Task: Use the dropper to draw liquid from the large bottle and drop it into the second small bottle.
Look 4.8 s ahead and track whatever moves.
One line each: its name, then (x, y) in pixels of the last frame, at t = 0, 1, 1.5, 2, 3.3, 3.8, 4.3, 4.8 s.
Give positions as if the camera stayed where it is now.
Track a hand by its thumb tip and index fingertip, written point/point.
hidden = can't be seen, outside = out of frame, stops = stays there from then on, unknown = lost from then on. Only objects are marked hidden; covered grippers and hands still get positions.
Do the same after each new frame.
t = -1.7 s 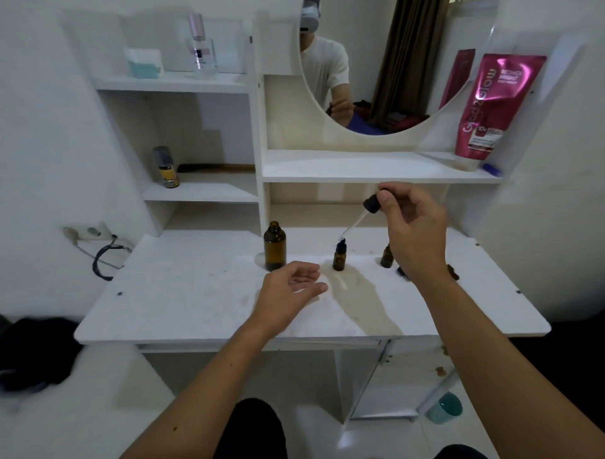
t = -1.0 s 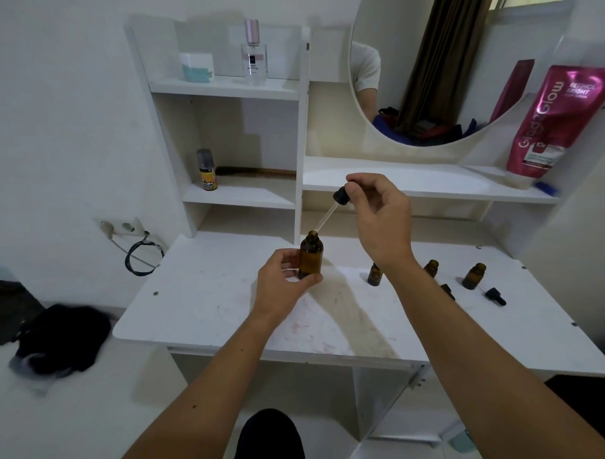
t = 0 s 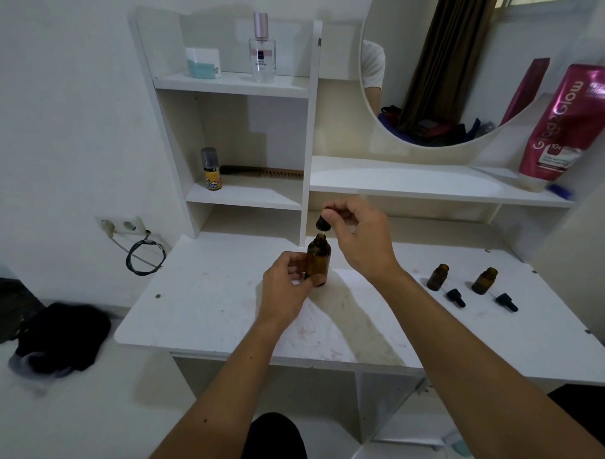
large black-capped glass dropper: (323, 225) (403, 216) (490, 241) (477, 246) (484, 236) (436, 230) (354, 204) (331, 213)
left hand: (322, 274)/(305, 256) (346, 285)/(322, 268) (449, 304)/(431, 275) (447, 286)/(433, 266) (445, 285)/(432, 267) (388, 303)/(376, 283) (327, 280)/(301, 261) (324, 275)/(307, 257)
right hand: (328, 213)/(326, 209) (421, 203)/(421, 196) (514, 230)/(514, 224) (497, 238)/(496, 234) (508, 224)/(504, 218) (458, 219)/(456, 209) (371, 193)/(369, 185) (341, 201)/(339, 194)

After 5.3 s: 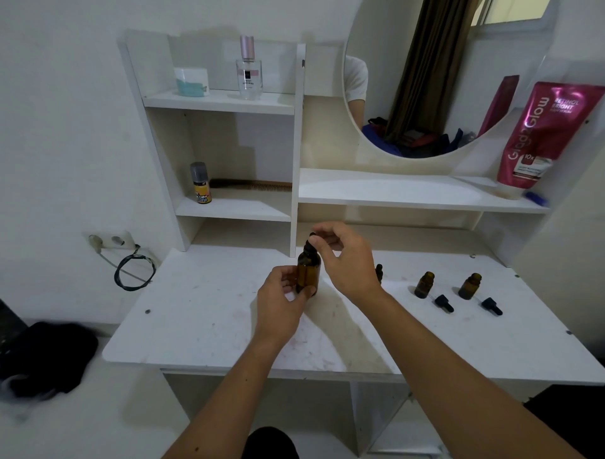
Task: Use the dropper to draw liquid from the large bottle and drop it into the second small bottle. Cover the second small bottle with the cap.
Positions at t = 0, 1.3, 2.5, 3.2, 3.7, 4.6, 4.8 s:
small black bottle cap: (443, 303) (443, 301) (433, 274) stops
left hand: (313, 285)/(297, 268) (427, 304)/(411, 277) (426, 289)/(424, 279) (423, 288)/(423, 278) (421, 288)/(422, 278) (417, 288)/(419, 279) (415, 289)/(420, 280)
right hand: (315, 238)/(314, 230) (441, 308)/(449, 302) (443, 270)/(431, 260) (433, 272)/(434, 266) (431, 274)/(431, 268) (421, 275)/(431, 277) (419, 274)/(431, 277)

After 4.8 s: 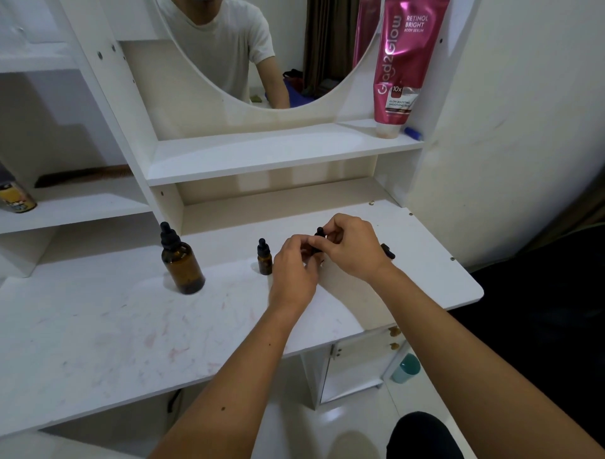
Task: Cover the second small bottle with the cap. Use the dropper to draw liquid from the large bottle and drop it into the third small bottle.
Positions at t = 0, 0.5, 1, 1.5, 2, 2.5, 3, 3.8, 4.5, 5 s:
large black-capped glass dropper: (169, 236) (169, 236) (169, 236) (169, 240) (169, 241) (166, 203) (229, 181) (395, 197) (383, 203) (373, 211)
left hand: (312, 254)/(314, 242) (318, 258)/(307, 241) (208, 281)/(184, 272) (197, 274)/(171, 258) (197, 273)/(172, 258) (198, 274)/(171, 258) (200, 285)/(157, 272) (374, 271)/(349, 241) (367, 240)/(362, 228) (364, 240)/(362, 229)
right hand: (311, 237)/(324, 237) (313, 241)/(327, 228) (192, 237)/(201, 214) (165, 229)/(165, 226) (166, 226)/(164, 228) (170, 184)/(171, 179) (238, 163)/(238, 158) (406, 184)/(404, 180) (392, 191)/(390, 187) (378, 200)/(378, 201)

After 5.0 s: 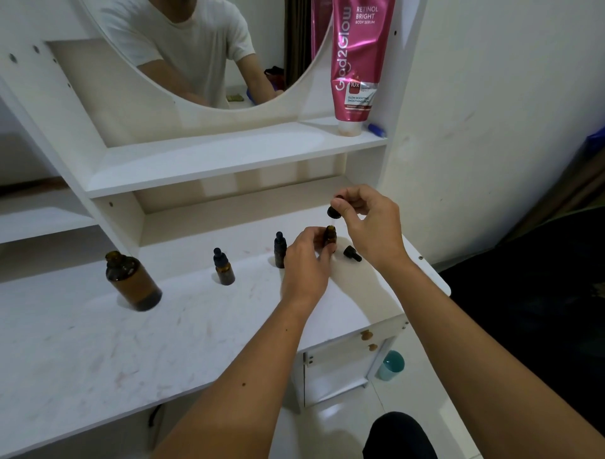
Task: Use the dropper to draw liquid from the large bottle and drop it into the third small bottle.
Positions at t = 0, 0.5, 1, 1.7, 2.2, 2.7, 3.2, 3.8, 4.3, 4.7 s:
large black-capped glass dropper: (334, 213) (336, 207) (322, 187) (82, 206) (93, 248) (101, 256) (72, 219) (213, 205) (351, 201) (347, 200)
left hand: (330, 242)/(327, 231) (330, 243)/(327, 232) (323, 281)/(312, 258) (144, 299)/(106, 285) (150, 290)/(124, 275) (151, 290)/(125, 274) (152, 289)/(122, 273) (225, 304)/(196, 294) (344, 270)/(319, 243) (341, 248)/(322, 226)
right hand: (338, 201)/(338, 202) (342, 195)/(341, 193) (332, 171)/(333, 163) (96, 183)/(96, 174) (92, 233)/(96, 225) (103, 241)/(106, 240) (78, 197)/(82, 189) (228, 184)/(225, 176) (364, 187)/(361, 181) (357, 188)/(356, 184)

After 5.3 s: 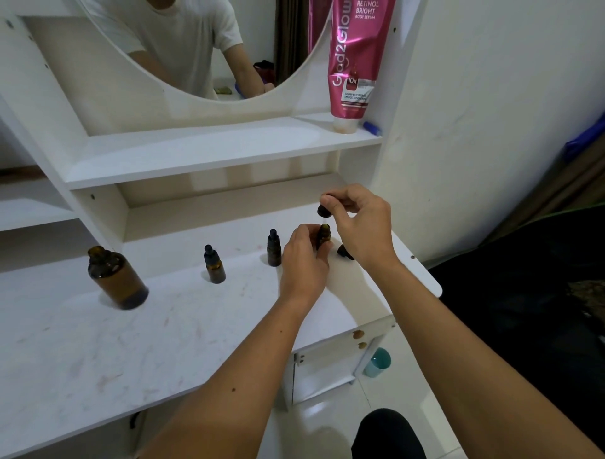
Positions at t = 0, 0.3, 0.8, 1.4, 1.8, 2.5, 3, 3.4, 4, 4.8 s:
large black-capped glass dropper: (324, 211) (326, 211) (335, 198) (268, 196) (138, 211) (71, 221) (85, 248) (85, 248) (74, 199) (340, 194)
left hand: (325, 240)/(323, 230) (325, 240)/(322, 230) (326, 245)/(317, 227) (282, 288)/(271, 264) (167, 310)/(144, 306) (136, 292)/(101, 277) (134, 286)/(101, 272) (137, 288)/(105, 274) (138, 290)/(90, 277) (323, 279)/(299, 252)
right hand: (327, 200)/(325, 201) (328, 199)/(327, 202) (341, 183)/(340, 180) (275, 177)/(277, 168) (141, 191)/(146, 181) (69, 203)/(73, 192) (80, 235)/(84, 236) (79, 233)/(83, 230) (69, 174)/(76, 167) (350, 176)/(350, 173)

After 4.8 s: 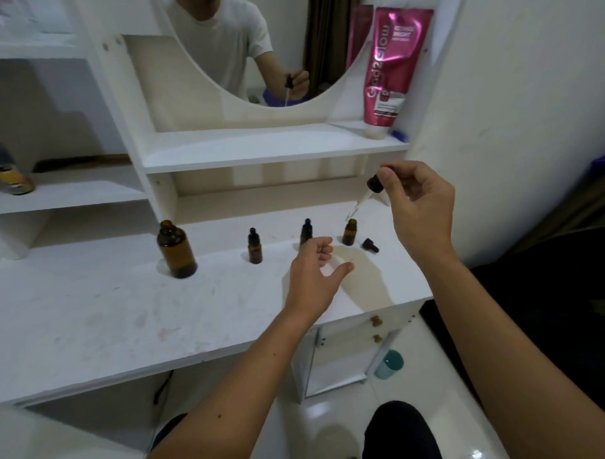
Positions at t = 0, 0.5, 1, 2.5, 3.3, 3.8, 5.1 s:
large black-capped glass dropper: (373, 187) (376, 192) (356, 207) (321, 184) (160, 189) (167, 227) (161, 222)
left hand: (351, 265)/(330, 240) (361, 236)/(344, 220) (353, 234)/(349, 226) (315, 275)/(302, 257) (190, 260)/(163, 246) (191, 259)/(165, 245) (334, 274)/(316, 250)
right hand: (383, 172)/(383, 170) (383, 180)/(383, 178) (359, 198)/(359, 199) (330, 166)/(331, 161) (160, 171)/(164, 165) (162, 215)/(165, 211) (366, 237)/(372, 224)

